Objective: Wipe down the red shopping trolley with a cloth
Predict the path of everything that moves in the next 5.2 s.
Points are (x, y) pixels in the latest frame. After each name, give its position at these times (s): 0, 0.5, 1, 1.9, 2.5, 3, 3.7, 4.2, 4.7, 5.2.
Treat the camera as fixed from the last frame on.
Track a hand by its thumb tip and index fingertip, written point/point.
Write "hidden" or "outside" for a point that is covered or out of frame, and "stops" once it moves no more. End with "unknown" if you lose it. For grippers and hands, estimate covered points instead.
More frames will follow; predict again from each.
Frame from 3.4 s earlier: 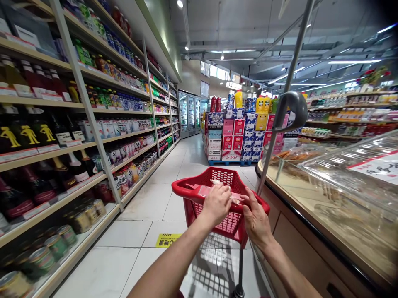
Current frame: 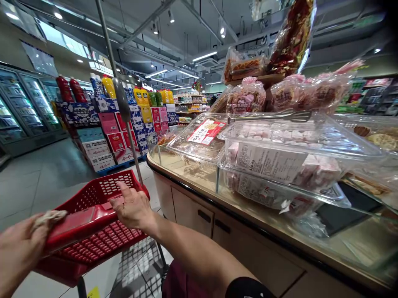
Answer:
red shopping trolley: (93, 225) (86, 234) (78, 242) (90, 242) (76, 257) (94, 267) (109, 258) (107, 250) (109, 247) (99, 256)
small whitish cloth: (71, 219) (111, 212) (87, 223) (86, 239) (112, 234) outside outside outside (50, 297) (64, 279)
right hand: (105, 204)/(115, 183) (113, 212)/(118, 190) (108, 210)/(113, 190) (111, 220)/(107, 215) (144, 214)/(137, 215) (142, 239)/(146, 226) (137, 241)/(137, 231) (137, 234)/(135, 226) (140, 232)/(138, 225) (125, 248)/(117, 233)

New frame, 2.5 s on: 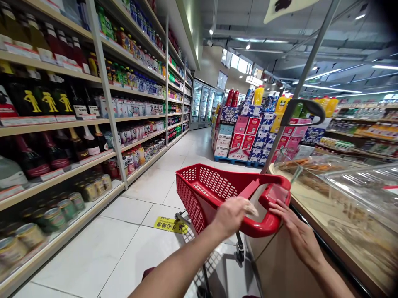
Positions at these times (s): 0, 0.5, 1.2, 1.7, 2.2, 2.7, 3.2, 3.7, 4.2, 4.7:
red shopping trolley: (224, 200) (226, 215) (230, 218) (229, 211) (232, 211) (231, 212) (222, 201) (221, 204) (223, 207) (225, 213)
small whitish cloth: (250, 209) (202, 201) (202, 211) (193, 205) (201, 204) (209, 203) (259, 209) (269, 223) (258, 243) (252, 247)
left hand: (248, 208)/(252, 207) (212, 207)/(219, 203) (189, 214)/(196, 207) (185, 208)/(190, 200) unknown
right hand: (281, 219)/(268, 211) (270, 238)/(271, 228) (253, 230)/(254, 221) (254, 224)/(253, 216) (259, 226)/(256, 217) (247, 226)/(245, 209) (264, 217)/(254, 204) (272, 242)/(263, 227) (270, 252)/(262, 237) (258, 253)/(249, 239)

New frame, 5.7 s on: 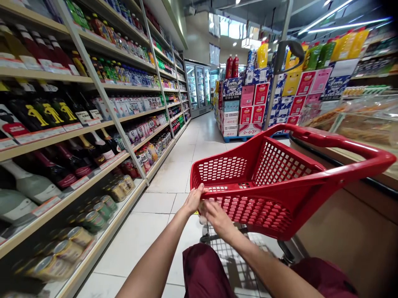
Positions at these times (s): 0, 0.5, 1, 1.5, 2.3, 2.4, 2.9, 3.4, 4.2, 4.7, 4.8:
red shopping trolley: (261, 184) (262, 181) (265, 177) (264, 178) (257, 180) (256, 180) (258, 180) (261, 185) (268, 183) stops
small whitish cloth: (203, 212) (236, 214) (265, 189) (291, 195) (335, 156) (292, 174) (298, 162) (359, 161) (328, 169) (390, 154) (373, 158)
left hand: (203, 184)/(212, 193) (215, 185)/(219, 187) (246, 185)/(247, 183) (273, 192)/(270, 179) (265, 187)/(266, 181) (265, 188)/(266, 181) (264, 189)/(266, 182) (263, 199)/(265, 187) (267, 201)/(269, 185) (239, 205)/(242, 186) (238, 206)/(241, 186)
right hand: (210, 217)/(203, 212) (240, 214)/(230, 207) (270, 204)/(261, 194) (298, 203)/(288, 191) (328, 170)/(320, 158) (307, 177)/(297, 168) (316, 161)/(300, 156) (376, 174)/(356, 159) (363, 174)/(340, 166) (367, 176)/(351, 160) unknown

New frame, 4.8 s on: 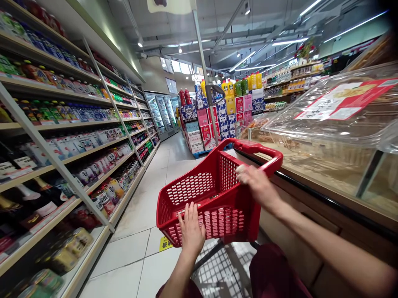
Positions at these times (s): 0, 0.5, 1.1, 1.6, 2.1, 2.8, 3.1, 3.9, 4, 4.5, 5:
small whitish cloth: (260, 161) (236, 179) (259, 163) (213, 196) (179, 217) (188, 229) (201, 206) (231, 216) (228, 206) (243, 186) (257, 200)
left hand: (196, 226)/(196, 205) (198, 227)/(198, 205) (200, 226)/(200, 204) (187, 232)/(186, 211) (171, 243)/(171, 219) (166, 244)/(172, 218) (177, 236)/(181, 211) (198, 227)/(200, 204) (200, 225)/(201, 202) (208, 220)/(208, 197) (208, 218)/(209, 196)

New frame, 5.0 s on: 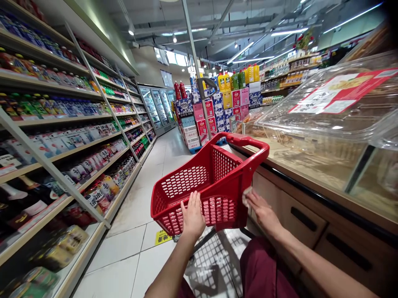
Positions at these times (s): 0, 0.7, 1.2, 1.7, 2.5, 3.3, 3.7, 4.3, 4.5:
red shopping trolley: (206, 187) (204, 185) (199, 186) (197, 186) (198, 180) (198, 178) (197, 177) (196, 180) (195, 182)
small whitish cloth: (247, 196) (244, 149) (214, 172) (223, 161) (191, 186) (183, 194) (183, 195) (190, 197) (183, 208)
left hand: (198, 215)/(199, 193) (195, 215)/(197, 193) (187, 218)/(186, 195) (186, 219)/(184, 197) (179, 220)/(175, 200) (175, 226)/(171, 206) (177, 229)/(173, 208) (178, 228)/(173, 211) (183, 227)/(177, 221)
right hand: (256, 199)/(244, 190) (248, 160)/(238, 155) (226, 176)/(215, 173) (223, 175)/(214, 168) (201, 191)/(192, 187) (192, 199)/(183, 196) (192, 202)/(181, 198) (200, 204)/(188, 198) (191, 219)/(179, 213)

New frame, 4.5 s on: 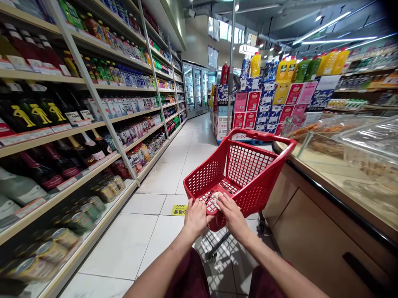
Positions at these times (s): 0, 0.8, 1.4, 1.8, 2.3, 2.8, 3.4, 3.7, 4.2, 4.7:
small whitish cloth: (217, 199) (237, 198) (230, 213) (240, 220) (256, 199) (252, 217) (219, 202) (223, 204) (242, 216) (246, 218)
left hand: (213, 216)/(207, 208) (215, 210)/(221, 194) (220, 201)/(227, 195) (217, 201)/(221, 194) (220, 211)/(223, 195) (215, 215)/(220, 197) (209, 209)/(214, 196) (210, 207)/(215, 196) (219, 209)/(222, 196) (217, 214)/(221, 198)
right hand: (223, 213)/(213, 203) (243, 213)/(233, 198) (234, 221)/(225, 212) (246, 224)/(236, 214) (261, 221)/(256, 208) (259, 227)/(250, 213) (227, 222)/(219, 214) (231, 222)/(223, 214) (251, 225)/(242, 216) (256, 228)/(246, 217)

